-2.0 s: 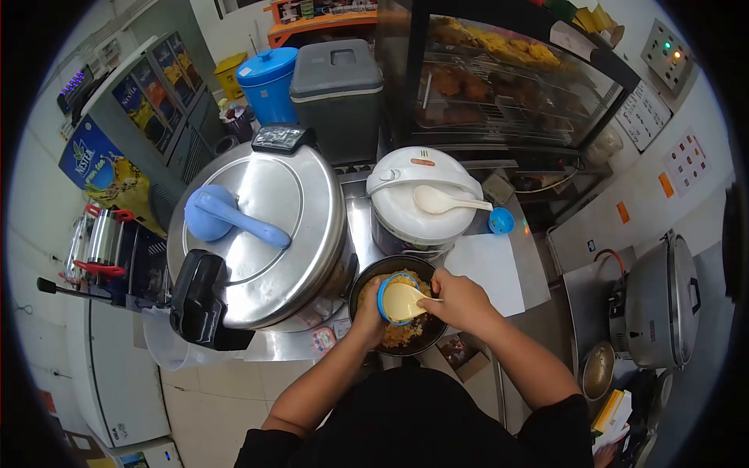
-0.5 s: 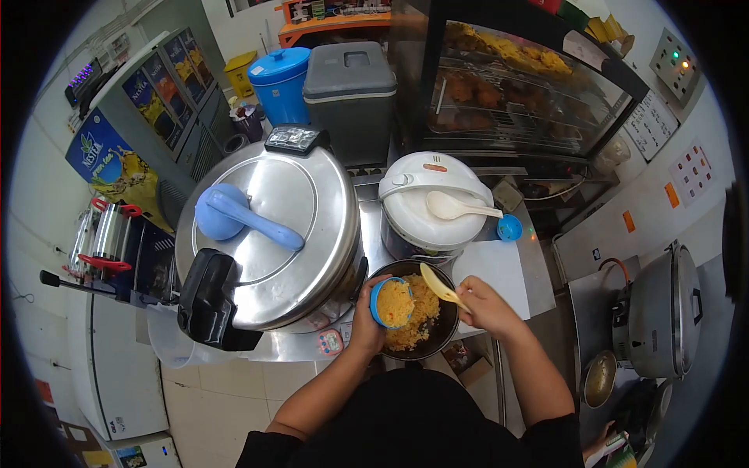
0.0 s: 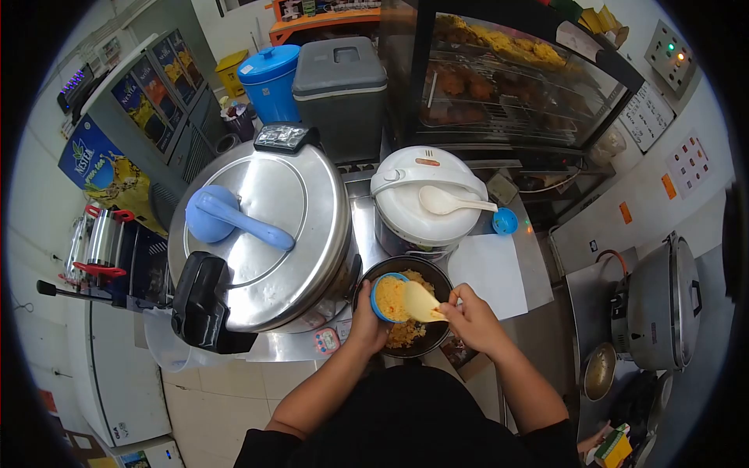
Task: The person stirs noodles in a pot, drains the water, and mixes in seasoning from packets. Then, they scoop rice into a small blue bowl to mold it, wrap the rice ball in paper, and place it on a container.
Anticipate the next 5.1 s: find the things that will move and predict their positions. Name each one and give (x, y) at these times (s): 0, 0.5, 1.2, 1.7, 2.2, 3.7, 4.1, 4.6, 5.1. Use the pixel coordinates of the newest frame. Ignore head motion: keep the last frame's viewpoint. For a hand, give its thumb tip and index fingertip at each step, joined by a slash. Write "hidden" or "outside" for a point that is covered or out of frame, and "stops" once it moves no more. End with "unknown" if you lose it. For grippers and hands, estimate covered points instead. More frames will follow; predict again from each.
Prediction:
small blue bowl: (391, 298) (387, 288) (371, 310) (342, 340) (348, 333) (384, 309) (390, 315) stops
cream-yellow rice paddle: (426, 307) (432, 318) (441, 292) (391, 285) (393, 302) (437, 299) (421, 315) (419, 313) (417, 299)
left hand: (365, 280)/(395, 278) (359, 282)/(377, 268) (330, 310)/(355, 291) (310, 333)/(339, 324) (311, 325)/(342, 315) (359, 288)/(389, 290) (373, 290)/(402, 302) (372, 287)/(403, 299) (367, 293)/(396, 292)
right hand: (441, 308)/(450, 306) (453, 323)/(470, 310) (458, 303)/(466, 293) (411, 294)/(408, 287) (400, 314)/(406, 308) (472, 314)/(465, 308) (448, 315)/(453, 319) (453, 309)/(459, 309) (451, 298)/(454, 315)

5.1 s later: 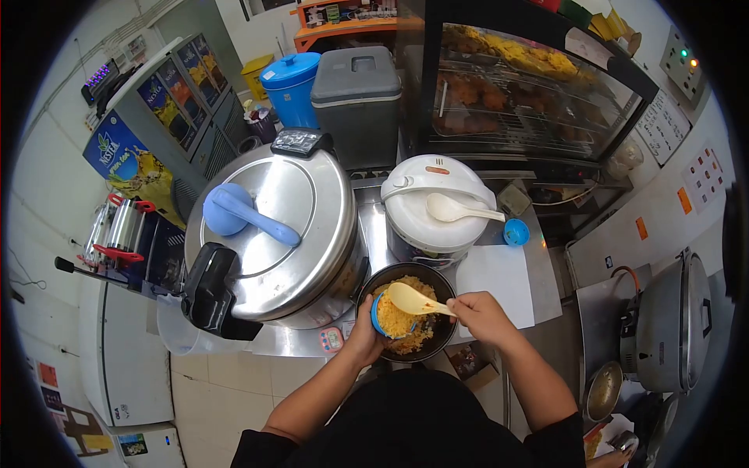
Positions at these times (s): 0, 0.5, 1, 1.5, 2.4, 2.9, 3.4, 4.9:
small blue bowl: (390, 315) (390, 308) (390, 306) (393, 307) (398, 306) (395, 302) (395, 305) (408, 324)
cream-yellow rice paddle: (417, 302) (408, 312) (417, 304) (420, 305) (427, 298) (422, 311) (417, 309) (417, 323)
molded yellow rice ball: (396, 316) (396, 312) (396, 309) (399, 310) (407, 306) (400, 303) (397, 305) hidden
left hand: (370, 293)/(399, 295) (369, 291)/(400, 293) (368, 296)/(390, 285) (376, 302)/(390, 286) (379, 294)/(390, 282) (367, 292)/(385, 279) (371, 295)/(391, 284) (394, 294)/(418, 305)
right hand: (449, 303)/(453, 321) (440, 312)/(448, 322) (447, 308)/(451, 328) (456, 303)/(464, 316) (453, 308)/(454, 329) (449, 320)/(447, 341) (448, 320)/(444, 340) (459, 317)/(471, 317)

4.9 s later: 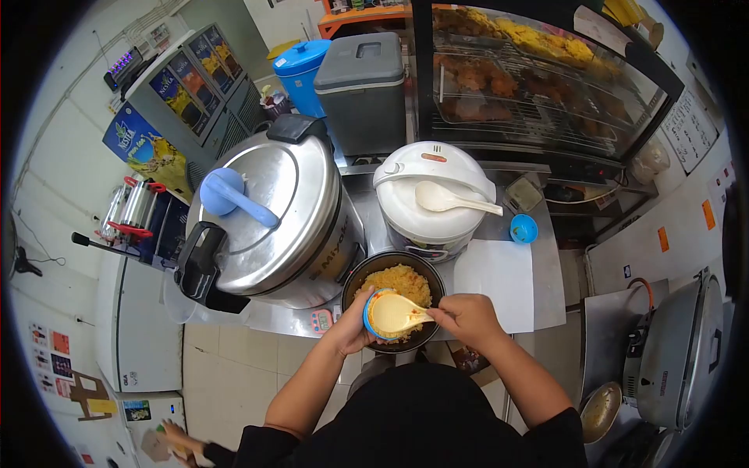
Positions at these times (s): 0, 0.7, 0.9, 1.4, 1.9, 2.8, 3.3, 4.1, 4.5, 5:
small blue bowl: (384, 314) (383, 325) (379, 321) (362, 314) (343, 309) (355, 302) (488, 283) (511, 281) (512, 281) (483, 279)
cream-yellow rice paddle: (399, 314) (411, 297) (393, 316) (393, 307) (386, 308) (397, 298) stops
molded yellow rice ball: hidden (384, 323) (380, 320) (369, 311) (354, 304) (358, 298) (483, 286) hidden hidden (495, 284)
left hand: (371, 282)/(398, 295) (361, 298)/(388, 297) (359, 297)/(387, 298) (339, 300)/(364, 292) (321, 301)/(342, 286) (326, 290)/(357, 283) (482, 272)/(481, 264) (510, 298)/(512, 267) (510, 300)/(510, 267) (451, 275)/(478, 262)
right hand: (433, 313)/(449, 315) (443, 303)/(448, 316) (427, 319)/(437, 328) (418, 319)/(424, 339) (399, 328)/(397, 350) (502, 339)/(515, 328) (548, 353)/(554, 344) (568, 342)/(572, 330) (562, 331)/(567, 317) (525, 339)/(522, 325)

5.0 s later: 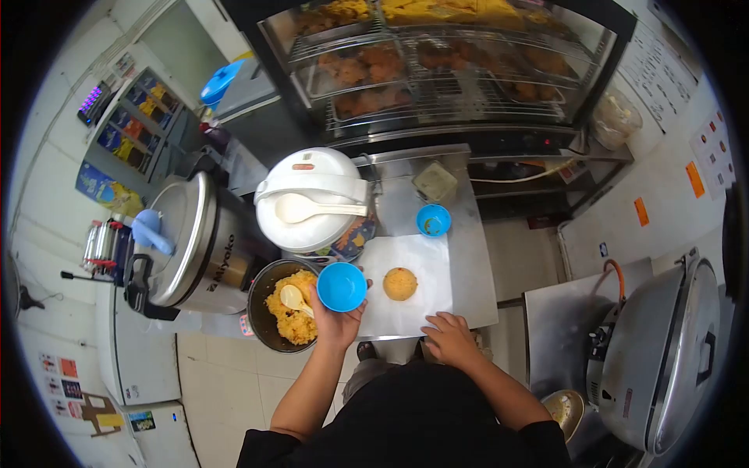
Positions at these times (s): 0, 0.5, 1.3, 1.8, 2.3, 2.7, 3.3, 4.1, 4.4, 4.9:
small blue bowl: (342, 287) (346, 294) (399, 235) (401, 218) stops
left hand: (309, 283)/(346, 267) (310, 287)/(353, 269) (381, 224)/(393, 227) (391, 216)/(387, 222) (396, 328)/(403, 296) (369, 322)/(374, 317) (367, 330)/(370, 322) (380, 307)/(377, 309) (378, 295)/(374, 302) (391, 296)/(380, 277)
right hand: (430, 344)/(426, 329) (432, 345)/(429, 331) (430, 356)/(423, 344) (434, 352)/(430, 340) (447, 335)/(443, 325) (452, 331)/(442, 317) (448, 326)/(445, 322) (464, 293)/(466, 292) (462, 283)/(465, 284) (460, 280)/(464, 282)

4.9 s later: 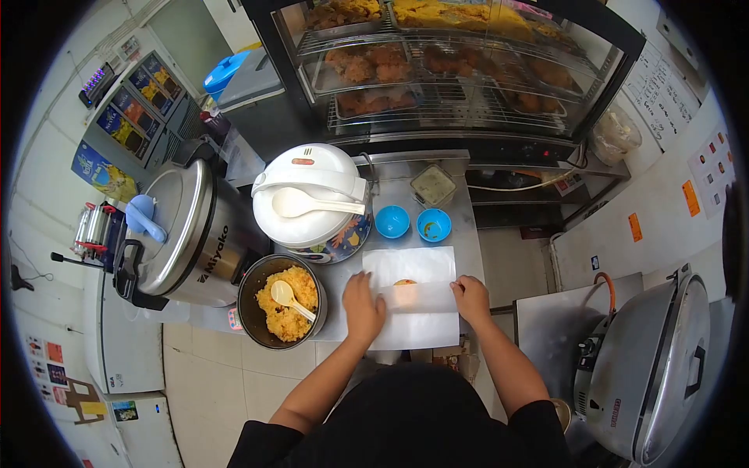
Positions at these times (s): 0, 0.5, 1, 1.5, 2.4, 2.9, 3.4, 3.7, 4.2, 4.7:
left hand: (384, 298)/(373, 278) (417, 323)/(415, 288) (410, 310)/(402, 277) (400, 283)/(389, 262) (395, 283)/(391, 261) (398, 278)/(405, 272) (399, 302)/(408, 287) (398, 307)/(406, 293) (397, 317)/(400, 295) (387, 313)/(387, 304)
right hand: (453, 285)/(457, 287) (447, 273)/(451, 258) (442, 267)/(442, 257) (441, 263)/(443, 251) (439, 266)/(441, 265) (449, 282)/(453, 280) (452, 299)/(454, 295) (452, 305)/(452, 301) (417, 321)/(413, 300) (428, 315)/(428, 306)

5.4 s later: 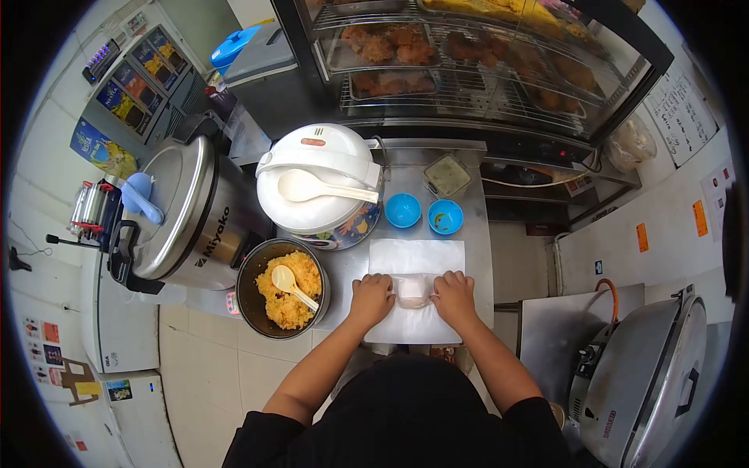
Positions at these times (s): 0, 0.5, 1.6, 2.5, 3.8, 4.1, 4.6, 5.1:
white wrapping paper sheet: (412, 290) (413, 291) (414, 290) (415, 291) (416, 290) (416, 286) (424, 284) (432, 283)
left hand: (393, 295)/(389, 291) (389, 303)/(392, 297) (391, 293)/(391, 271) (391, 305)/(385, 284) (384, 291)/(387, 277) (384, 291)/(383, 283) (427, 288)/(435, 275) (430, 294)/(429, 285)
right hand: (434, 295)/(437, 291) (444, 303)/(438, 298) (441, 296)/(443, 278) (444, 316)/(447, 305) (461, 284)/(464, 281) (460, 277)/(463, 270) (456, 282)/(463, 272) (446, 301)/(446, 287)

